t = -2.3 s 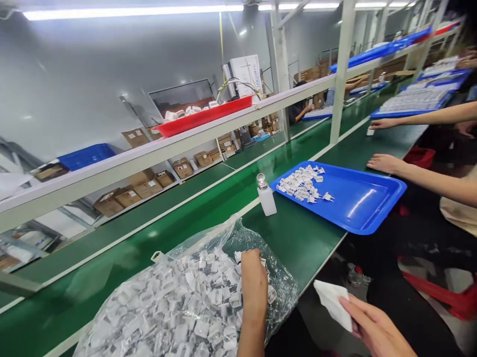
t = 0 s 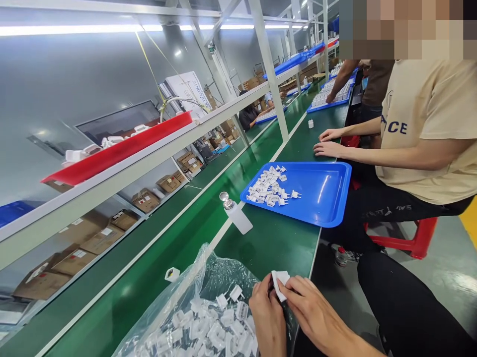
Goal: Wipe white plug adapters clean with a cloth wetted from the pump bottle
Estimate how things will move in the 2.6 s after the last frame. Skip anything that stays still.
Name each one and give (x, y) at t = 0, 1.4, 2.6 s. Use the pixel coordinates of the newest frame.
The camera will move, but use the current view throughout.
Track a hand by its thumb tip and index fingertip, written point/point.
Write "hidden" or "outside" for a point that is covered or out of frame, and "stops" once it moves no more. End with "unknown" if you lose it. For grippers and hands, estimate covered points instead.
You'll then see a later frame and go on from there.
white wiping cloth: (280, 284) (314, 279) (400, 272)
white plug adapter: (271, 290) (294, 287) (408, 298)
left hand: (269, 288)/(274, 274) (296, 300)/(289, 277) (436, 312)/(391, 288)
right hand: (287, 298)/(272, 288) (316, 276)/(320, 295) (446, 290)/(401, 267)

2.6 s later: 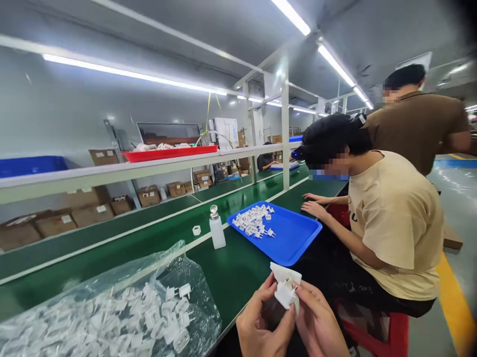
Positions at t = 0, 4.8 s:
white wiping cloth: (286, 277) (290, 294)
left hand: (292, 302)/(281, 290) (186, 293)/(194, 285)
right hand: (297, 285)/(292, 280) (295, 297)/(293, 292)

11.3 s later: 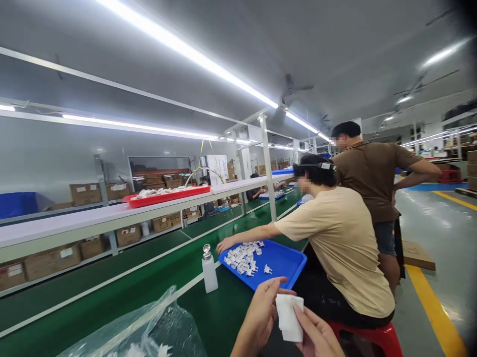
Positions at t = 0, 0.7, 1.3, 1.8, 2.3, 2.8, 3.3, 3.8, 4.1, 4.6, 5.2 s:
white wiping cloth: (290, 316) (232, 286) (241, 271) (240, 264) (242, 266) (245, 269) (243, 271) (244, 270) (242, 276) (239, 294) (236, 309)
translucent pump bottle: (209, 273) (207, 267) (221, 255) (221, 250) (225, 245) (226, 246) (224, 253) (230, 267) (214, 270) (211, 271) (213, 274)
left hand: (277, 277)/(282, 278) (212, 267)/(205, 267) (222, 261)/(220, 251) (221, 257)/(230, 240) (222, 252)/(236, 235) (223, 254)/(237, 236) (220, 263)/(234, 243) (233, 274)/(230, 258) (219, 264)/(215, 262) (216, 286)/(207, 268) outside
right hand: (293, 309)/(282, 303) (234, 284)/(234, 285) (244, 266)/(243, 267) (247, 254)/(243, 254) unknown

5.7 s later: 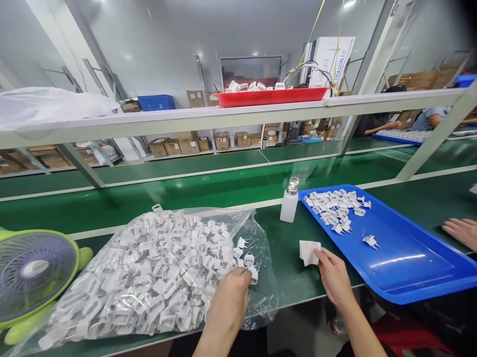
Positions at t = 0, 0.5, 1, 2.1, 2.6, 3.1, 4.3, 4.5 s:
white wiping cloth: (309, 252) (310, 248) (299, 252) (292, 269) (309, 282) (335, 301) (337, 299) (325, 305)
white plug adapter: (252, 276) (292, 273) (289, 272) (288, 274) (304, 295) (302, 286) (310, 301) (307, 305)
left hand: (248, 278)/(256, 291) (290, 273)/(295, 257) (284, 277)/(291, 264) (287, 280)/(299, 276) (307, 307)/(306, 282) (304, 287)/(306, 290) (330, 317)/(315, 304) (327, 317)/(314, 308)
right hand: (315, 249)/(310, 246) (316, 247)/(311, 248) (304, 257)/(296, 251) (296, 286)/(283, 269) unknown

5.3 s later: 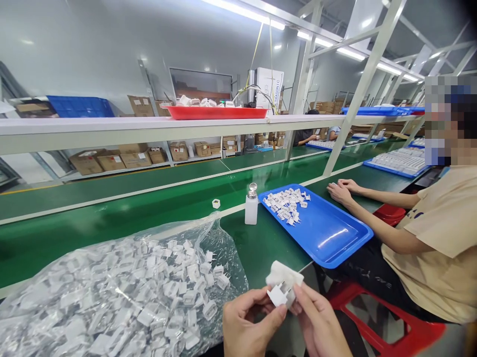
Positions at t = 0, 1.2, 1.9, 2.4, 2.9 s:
white wiping cloth: (285, 277) hidden hidden (306, 285) (270, 275)
white plug adapter: (277, 296) (311, 237) (311, 229) stops
white plug adapter: hidden hidden (224, 282) (269, 277) (261, 278)
left hand: (287, 306)/(277, 290) (313, 255)/(307, 235) (221, 289)/(223, 280) (261, 284)/(272, 272) (258, 282)/(271, 277)

